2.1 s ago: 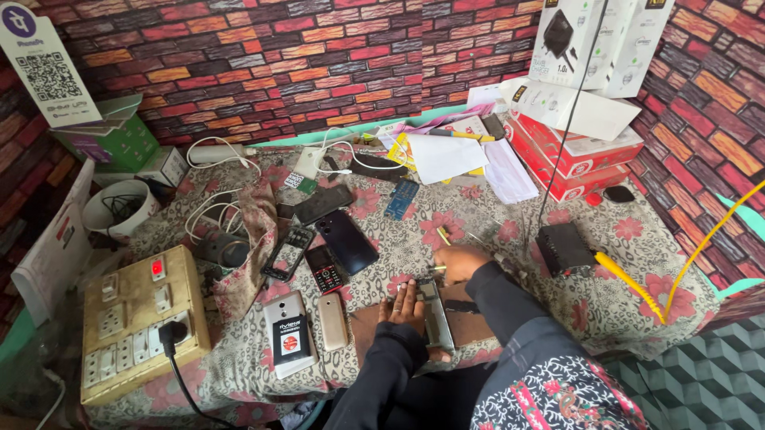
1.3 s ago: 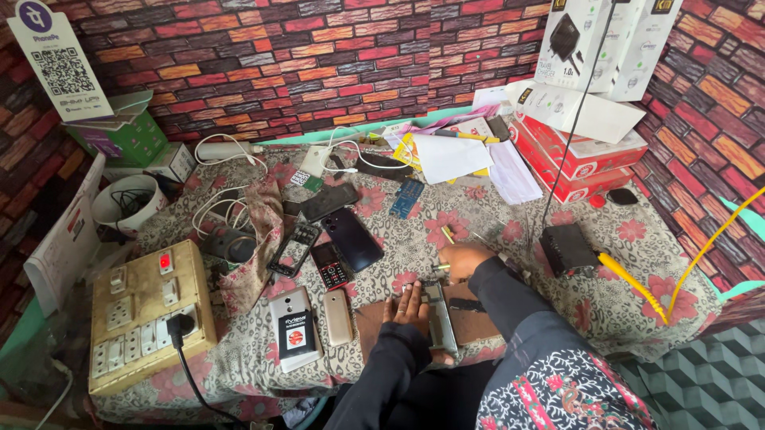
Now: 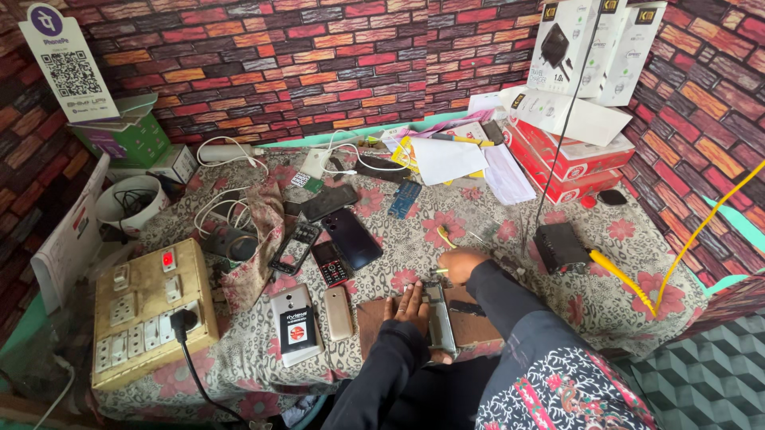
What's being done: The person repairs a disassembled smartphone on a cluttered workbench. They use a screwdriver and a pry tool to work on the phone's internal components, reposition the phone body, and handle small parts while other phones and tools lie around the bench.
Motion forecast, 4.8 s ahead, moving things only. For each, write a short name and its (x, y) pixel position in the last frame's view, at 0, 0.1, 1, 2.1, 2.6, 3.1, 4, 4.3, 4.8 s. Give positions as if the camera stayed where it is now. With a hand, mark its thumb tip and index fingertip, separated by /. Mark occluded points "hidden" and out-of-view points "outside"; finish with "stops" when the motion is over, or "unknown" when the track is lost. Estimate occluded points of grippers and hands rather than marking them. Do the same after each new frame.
small yellow-green screwdriver: (442, 270) (443, 270) (474, 286) (483, 314) (456, 267) (460, 276) (451, 264) (446, 268) (440, 266)
left hand: (448, 343)/(428, 299) (448, 343)/(428, 300) (447, 367)/(425, 303) (442, 364)/(416, 307) (448, 368)/(420, 316) (454, 375)/(426, 335) (440, 346)/(418, 328) stops
right hand: (447, 278)/(444, 272) (445, 277)/(442, 270) (473, 320)/(482, 301) (475, 339)/(483, 323) (453, 275)/(454, 270) (457, 276)/(460, 275) (443, 268)/(448, 263) (435, 276)/(440, 271) (434, 274)/(440, 269)

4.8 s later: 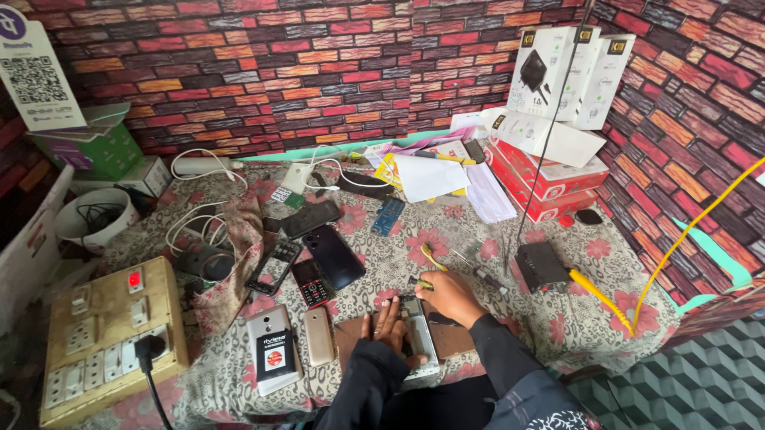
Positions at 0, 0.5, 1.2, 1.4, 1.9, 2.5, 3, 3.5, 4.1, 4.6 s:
small yellow-green screwdriver: (423, 283) (422, 284) (420, 286) (420, 287) (428, 282) (428, 283) (425, 280) (425, 274) (431, 266) (432, 271)
right hand: (417, 292)/(422, 287) (417, 293)/(423, 289) (412, 295)/(421, 291) (414, 295)/(420, 291) (416, 291)/(419, 286) (417, 292)/(420, 288) (413, 291)/(413, 286) (409, 282)/(406, 280) (420, 273)/(430, 251) (420, 276)/(429, 255)

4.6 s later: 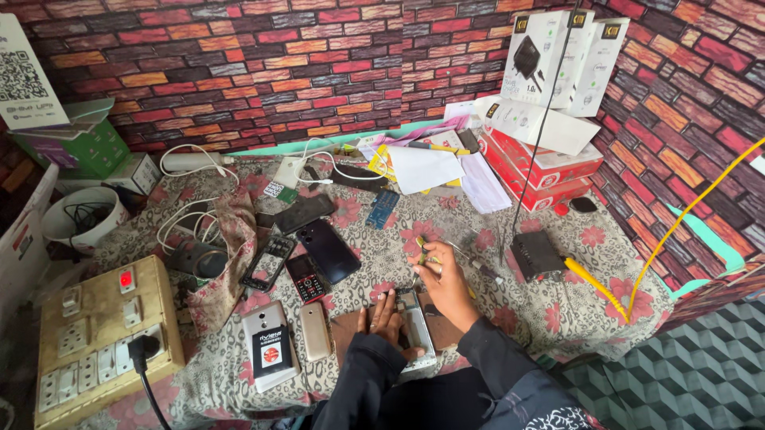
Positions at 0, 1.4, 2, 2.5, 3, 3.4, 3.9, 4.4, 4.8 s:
small yellow-green screwdriver: (428, 263) (416, 260) (415, 264) (416, 261) (410, 264) (409, 267) (416, 266) (406, 273) (414, 263)
right hand: (416, 268)/(424, 247) (411, 270)/(422, 248) (412, 274)/(417, 255) (413, 273)/(422, 247) (404, 277)/(414, 251) (400, 277)/(410, 253) (410, 276)/(420, 252) (407, 281)/(407, 261) (405, 277)/(416, 248)

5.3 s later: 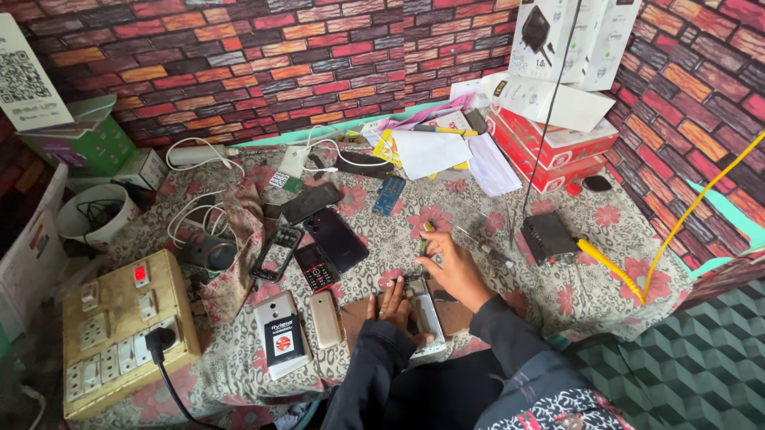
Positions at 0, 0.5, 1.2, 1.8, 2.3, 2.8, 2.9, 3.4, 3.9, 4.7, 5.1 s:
small yellow-green screwdriver: (423, 250) (412, 257) (411, 260) (411, 254) (411, 258) (408, 255) (407, 260) (408, 260) (408, 260) (402, 261) (409, 257)
left hand: (430, 341)/(410, 320) (430, 340)/(410, 321) (431, 340)/(411, 319) (431, 343)/(411, 322) (432, 342)/(412, 320) (432, 341)/(411, 321) (434, 342)/(413, 320) (434, 340)/(413, 322) (431, 341)/(411, 321) (433, 337)/(410, 310) (434, 354)/(406, 304)
right hand: (418, 260)/(426, 233) (409, 268)/(418, 242) (411, 270)/(417, 247) (402, 264)/(416, 242) (404, 269)/(414, 245) (399, 265)/(407, 239) (403, 272)/(410, 244) (407, 271)/(413, 246) (409, 269)/(410, 244) (397, 269)/(400, 245) (404, 267)/(412, 244)

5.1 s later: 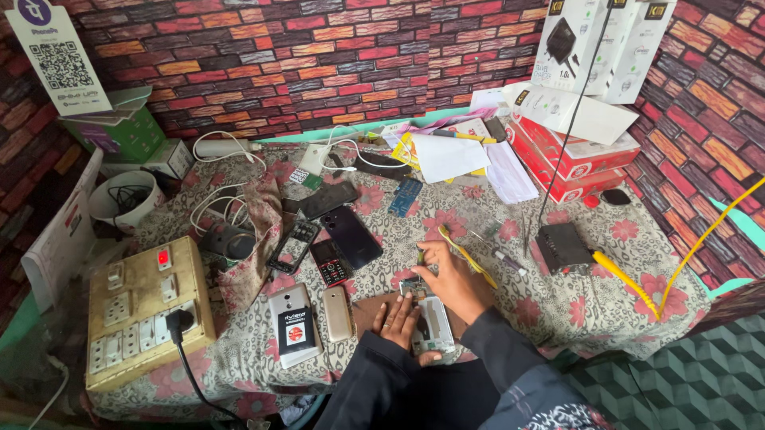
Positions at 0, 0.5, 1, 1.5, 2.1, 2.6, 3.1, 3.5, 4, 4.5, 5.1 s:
small yellow-green screwdriver: (421, 259) (425, 258) (406, 262) (403, 264) (403, 265) (400, 266) (400, 267) (405, 274) (399, 272) stops
right hand: (415, 269)/(425, 246) (420, 269)/(432, 245) (401, 270)/(408, 246) (397, 271)/(403, 248) (398, 271)/(402, 250) (397, 272)/(399, 250) (394, 272)/(400, 253) (395, 279)/(403, 260) (400, 280)/(406, 263) (398, 277)/(398, 258) (389, 278)/(392, 260)

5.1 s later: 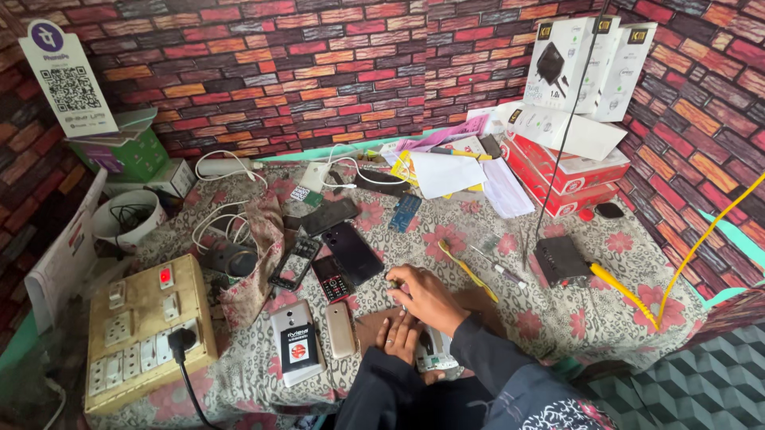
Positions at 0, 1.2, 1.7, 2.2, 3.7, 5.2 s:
small yellow-green screwdriver: (397, 287) (404, 279) (403, 284) (402, 279) (403, 288) (474, 244)
right hand: (391, 293)/(393, 275) (397, 288)/(406, 263) (395, 291)/(407, 267) (398, 285)/(399, 263) (395, 292)/(395, 275) (463, 258)/(479, 226)

